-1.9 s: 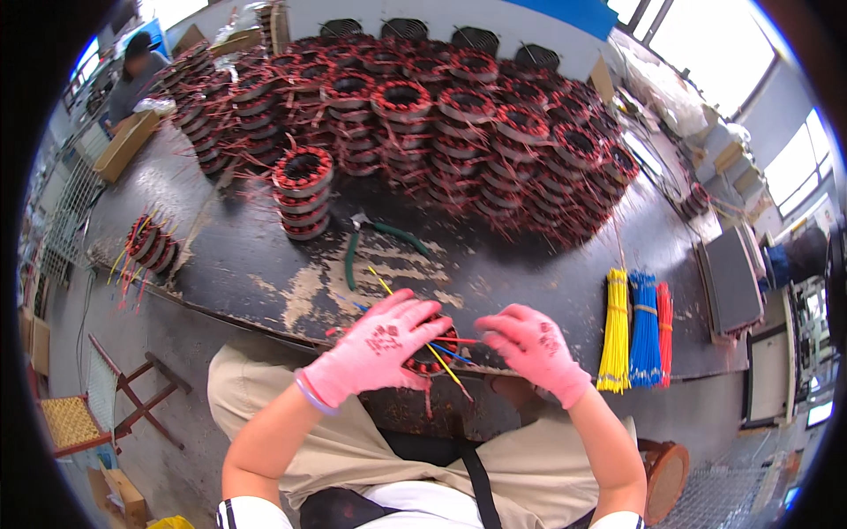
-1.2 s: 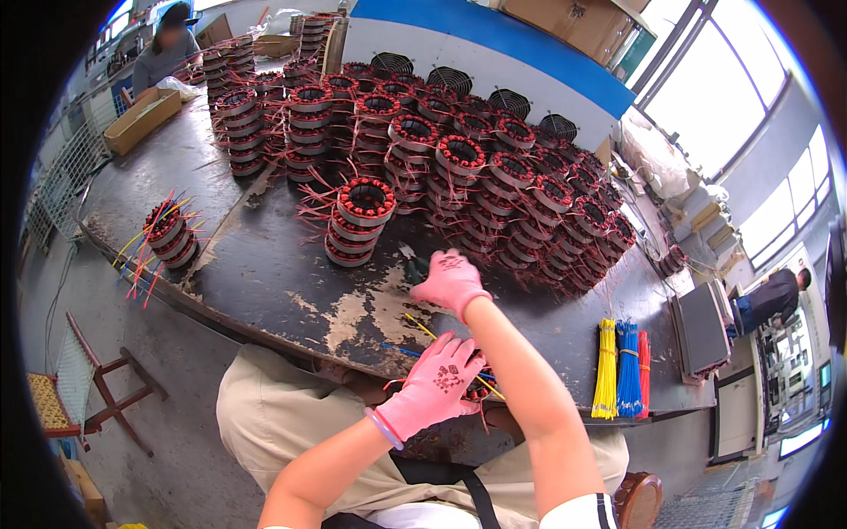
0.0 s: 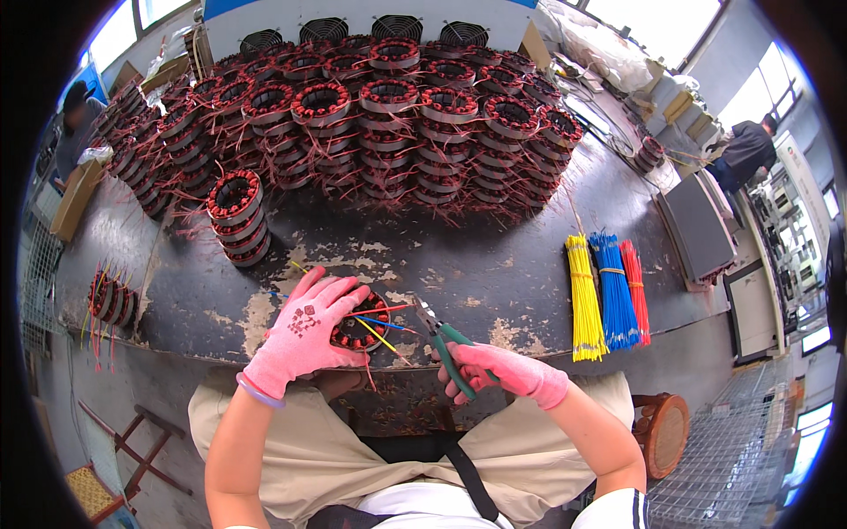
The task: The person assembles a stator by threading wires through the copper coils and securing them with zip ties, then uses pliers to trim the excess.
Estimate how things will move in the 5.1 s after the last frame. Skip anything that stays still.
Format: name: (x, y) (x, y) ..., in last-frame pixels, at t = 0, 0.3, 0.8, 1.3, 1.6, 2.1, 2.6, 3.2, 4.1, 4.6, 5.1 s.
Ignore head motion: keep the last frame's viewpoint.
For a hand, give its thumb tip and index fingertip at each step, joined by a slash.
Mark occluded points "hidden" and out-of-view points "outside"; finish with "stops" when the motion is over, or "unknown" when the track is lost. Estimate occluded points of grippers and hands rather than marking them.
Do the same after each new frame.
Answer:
green-handled cutting pliers: (446, 343) (447, 340) (455, 355) (448, 345) (468, 339) (459, 356) (447, 347) (453, 335) (446, 350) (474, 310) (479, 284)
stator with yellow, blue and red leads: (357, 321) (356, 322) (357, 322) (357, 321) (357, 324) (359, 327) (362, 328) (358, 328) (352, 324) (337, 322) (278, 318)
left hand: (361, 361)/(364, 289) (363, 360)/(362, 289) (360, 358)/(355, 291) (364, 358)/(355, 291) (373, 360)/(349, 290) (376, 360)/(355, 289) (379, 360)/(356, 289) (374, 363)/(350, 291) (376, 352)/(336, 291) (361, 351)/(324, 290) (300, 346)/(263, 285)
right hand: (453, 345)/(435, 361) (451, 343)/(436, 352) (463, 361)/(442, 374) (450, 348)/(437, 360) (470, 344)/(448, 359) (464, 371)/(455, 386) (453, 361)/(444, 373) (460, 344)/(444, 352) (449, 352)/(438, 370) (488, 322)/(492, 307) (508, 290)/(504, 273)

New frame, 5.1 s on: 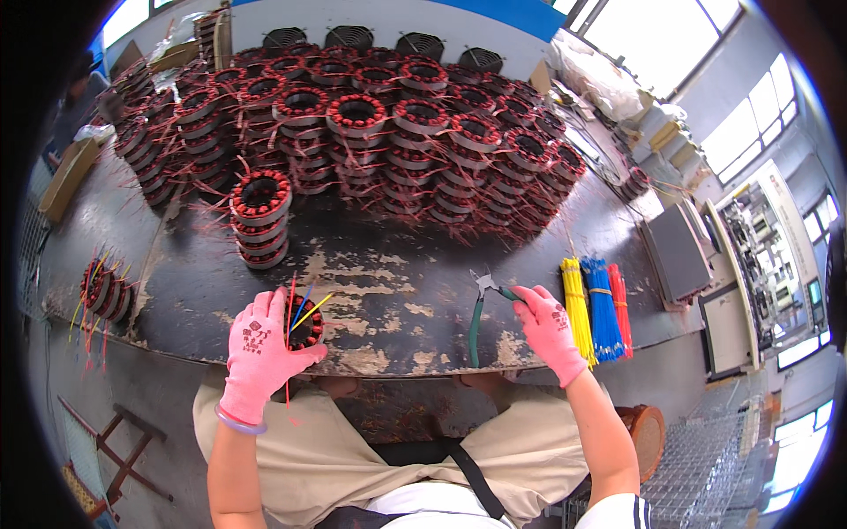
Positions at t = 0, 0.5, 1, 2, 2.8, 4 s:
green-handled cutting pliers: (490, 299) (351, 255) (360, 256) stops
stator with yellow, blue and red leads: (294, 323) (277, 323) (302, 323) (77, 273) (78, 270) (84, 273)
left hand: (316, 352)/(280, 288) (302, 356)/(270, 291) (296, 354)/(268, 289) (108, 281)/(84, 246) (104, 275)/(86, 255) (93, 261)/(79, 253)
right hand: (514, 306)/(511, 290) (389, 269)/(386, 247) (447, 293)/(438, 267) (451, 348)/(441, 316) (448, 347)/(439, 316) (443, 346)/(435, 316)

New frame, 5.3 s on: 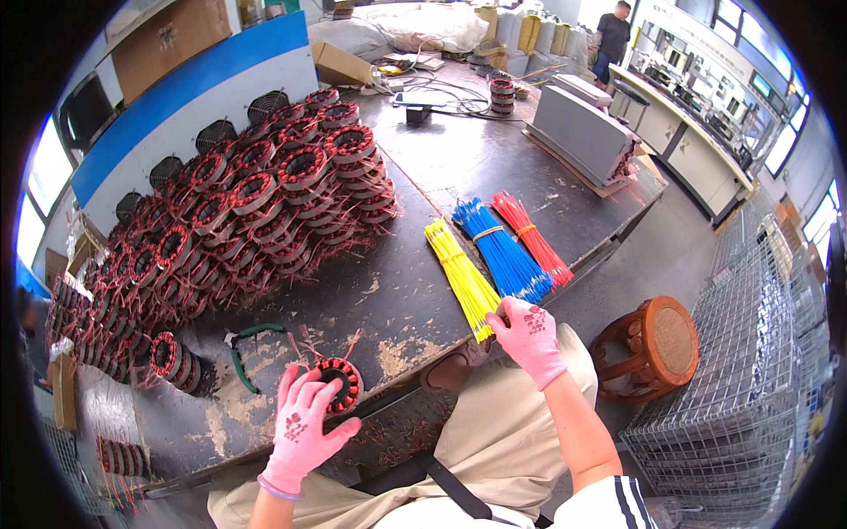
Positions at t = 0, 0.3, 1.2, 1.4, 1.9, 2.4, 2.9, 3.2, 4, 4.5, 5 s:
stator ring with red copper coils: (335, 386) (325, 397) (306, 411) (306, 411) (306, 411) (306, 411) (306, 411) (306, 411) hidden hidden hidden
yellow lead wire: hidden (518, 308) (247, 431) (272, 415) (289, 407) (289, 408) (288, 408) (287, 410) (303, 402) stops
left hand: (351, 421)/(339, 386) (337, 434)/(335, 404) (326, 428)/(318, 410) (302, 399)/(297, 385) (314, 380)/(313, 371) (317, 381)/(315, 371) (318, 380)/(313, 368) (318, 380)/(313, 371) (337, 385)/(332, 375) (344, 390)/(337, 382) (341, 390)/(338, 382)
right hand: (488, 317)/(503, 318) (546, 332)/(550, 336) (350, 420)/(348, 411) (354, 397)/(347, 382) (359, 387)/(362, 380) (341, 366)/(343, 369) (357, 369)/(355, 361) (349, 379)/(344, 371) (350, 372)/(343, 366) (354, 374)/(347, 357) (358, 382)/(355, 376)

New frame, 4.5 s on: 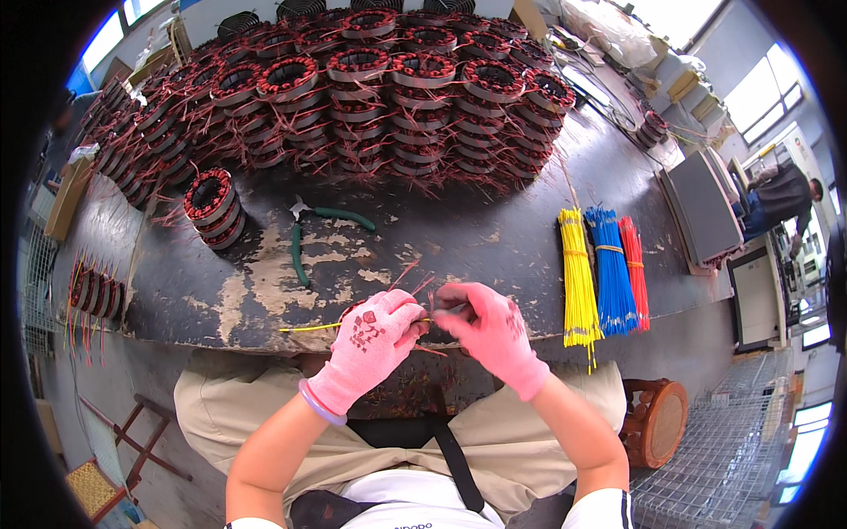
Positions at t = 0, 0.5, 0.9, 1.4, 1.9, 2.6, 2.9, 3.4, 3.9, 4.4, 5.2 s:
right hand: (439, 316)/(440, 296) (439, 328)/(437, 319) (437, 313)/(446, 317) (436, 362)/(443, 348) (432, 362)/(417, 402) (453, 353)/(435, 396) (423, 366)/(431, 391) (461, 378)/(479, 388) (452, 362)/(461, 350) (437, 336)/(434, 301) (430, 326)/(430, 329)

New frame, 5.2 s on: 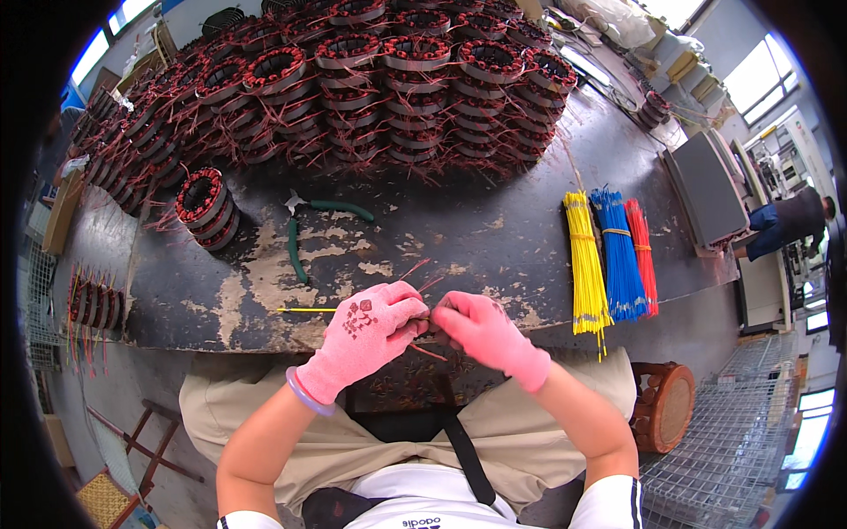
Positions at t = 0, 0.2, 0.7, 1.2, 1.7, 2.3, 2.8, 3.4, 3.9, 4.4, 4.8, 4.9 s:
yellow lead wire: (364, 312) (363, 313) (367, 312) (347, 312) (348, 312) (347, 311) (346, 311) (347, 322) (347, 320) (350, 316) (341, 320) (341, 320)
blue lead wire: hidden hidden hidden hidden hidden hidden hidden hidden hidden (628, 305) (373, 357) (370, 329)
left hand: (416, 326)/(418, 316) (415, 328)/(419, 318) (416, 328)/(419, 317) (406, 328)/(407, 320) (404, 329)/(409, 320) (406, 331)/(407, 320) (410, 327)/(409, 317) (376, 301)/(381, 283) (369, 295)/(376, 280) (376, 297)/(380, 280) (470, 366)/(499, 365) (426, 346)/(457, 337)
right hand: (434, 318)/(434, 320) (441, 321)/(449, 309) (448, 326)/(442, 315) (484, 315)/(492, 320) (432, 323)/(425, 321) (427, 318)/(423, 333) (433, 330)/(424, 314) (492, 317)/(496, 302) (624, 311)/(618, 331) (640, 328)/(636, 342) (514, 415)/(511, 427) (499, 371)/(488, 377)

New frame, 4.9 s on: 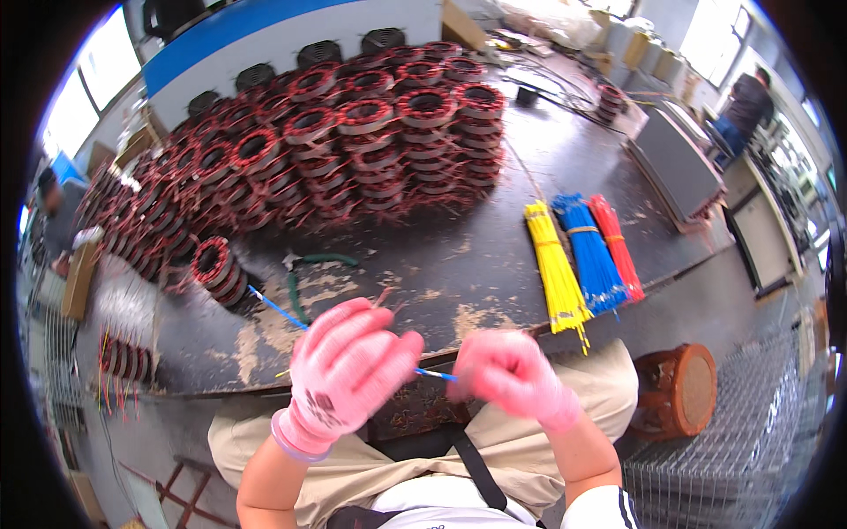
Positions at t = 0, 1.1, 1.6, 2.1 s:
left hand: (397, 356)/(412, 342) (386, 338)/(384, 327) (395, 344)/(389, 331) (400, 348)/(396, 337)
right hand: (460, 368)/(455, 376) (414, 334)/(411, 324) (411, 329)/(406, 321) (408, 329)/(410, 315)

